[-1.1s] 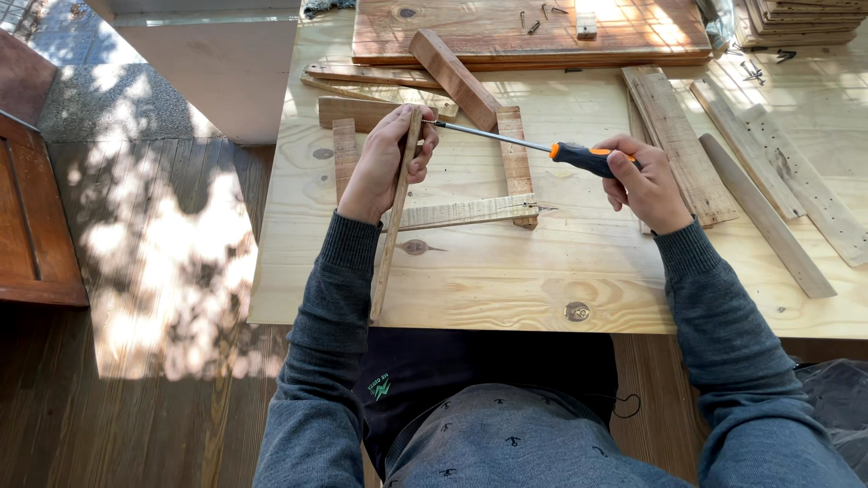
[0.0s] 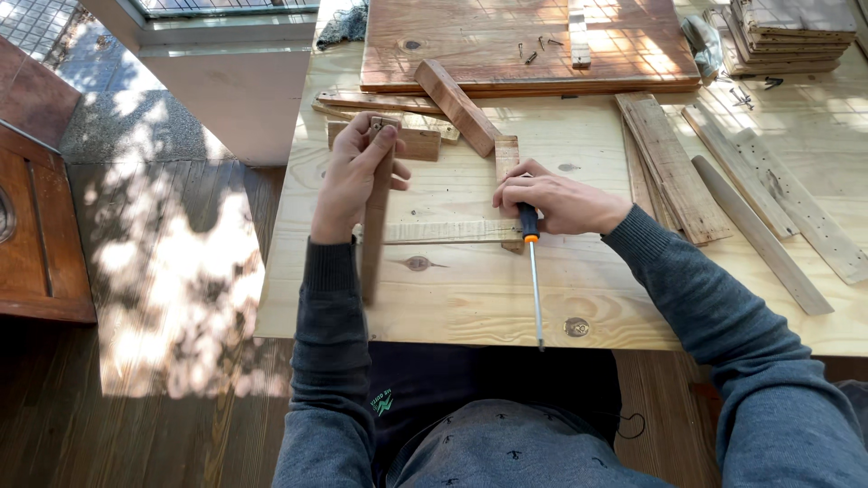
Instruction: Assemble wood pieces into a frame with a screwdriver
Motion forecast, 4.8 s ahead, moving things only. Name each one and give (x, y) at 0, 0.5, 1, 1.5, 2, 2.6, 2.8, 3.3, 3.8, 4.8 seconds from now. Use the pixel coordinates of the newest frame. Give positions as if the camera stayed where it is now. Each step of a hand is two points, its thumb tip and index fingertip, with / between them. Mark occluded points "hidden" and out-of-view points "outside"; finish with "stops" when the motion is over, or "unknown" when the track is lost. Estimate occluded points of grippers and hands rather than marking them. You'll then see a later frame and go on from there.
screwdriver with black and orange handle: (532, 258) (541, 261) (551, 235) (574, 223) (564, 240) (545, 243) (543, 245) (560, 247) (573, 163) hidden
thin wooden slat with a screw in one end: (377, 210) (428, 243) (417, 241) (412, 167) (410, 206) (387, 197) (386, 197) (391, 197) (384, 213) (364, 205)
partly built wooden frame (slat joining two blocks): (441, 230) (409, 145) (503, 84) (512, 92) (503, 112) (498, 119) (496, 118) (510, 119) (500, 119) (483, 125)
left hand: (392, 130)/(396, 130) (457, 233)/(442, 217) (492, 218)/(509, 169) (510, 182)/(509, 153) (491, 182)/(503, 162) (474, 196)/(494, 173) (472, 198)/(492, 176) (492, 201)/(504, 174) (509, 221)/(489, 179) (421, 203)/(409, 177)
right hand: (523, 234)/(517, 216) (493, 241)/(509, 216) (491, 207)/(493, 167) (502, 203)/(503, 179) (488, 221)/(493, 198) (476, 222)/(488, 202) (478, 222)/(490, 205) (487, 222)/(495, 204) (538, 177)/(547, 188) (516, 102)/(531, 95)

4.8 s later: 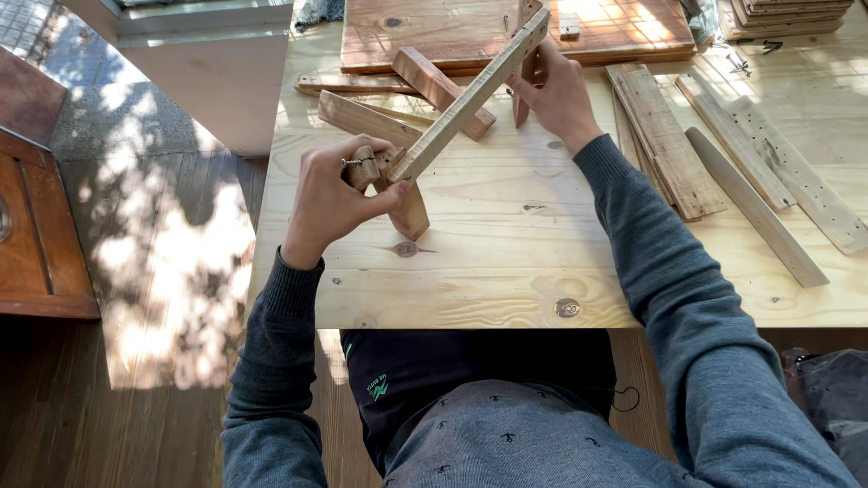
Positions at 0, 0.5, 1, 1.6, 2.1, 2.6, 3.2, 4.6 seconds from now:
thin wooden slat with a screw in one end: (346, 187) (352, 207) (375, 230) (402, 242) (421, 252) (425, 253) (427, 253) hidden
partly built wooden frame (slat joining two blocks): (469, 99) (493, 109) (507, 115) (524, 119) (530, 119) (533, 117) (534, 115) (461, 85)
left hand: (405, 183)/(391, 156) (429, 200)/(416, 169) (460, 218)/(440, 188) (504, 234)/(480, 198) (524, 227)/(499, 196) (523, 227)/(505, 198) (525, 228)/(507, 197) (341, 107)/(345, 75)
right hand: (505, 74)/(521, 66) (519, 85)/(525, 71) (528, 90)/(517, 74) (517, 81)/(526, 87) (512, 91)/(528, 94) (512, 93)/(526, 89) (513, 95)/(528, 95) (511, 111)/(537, 70)

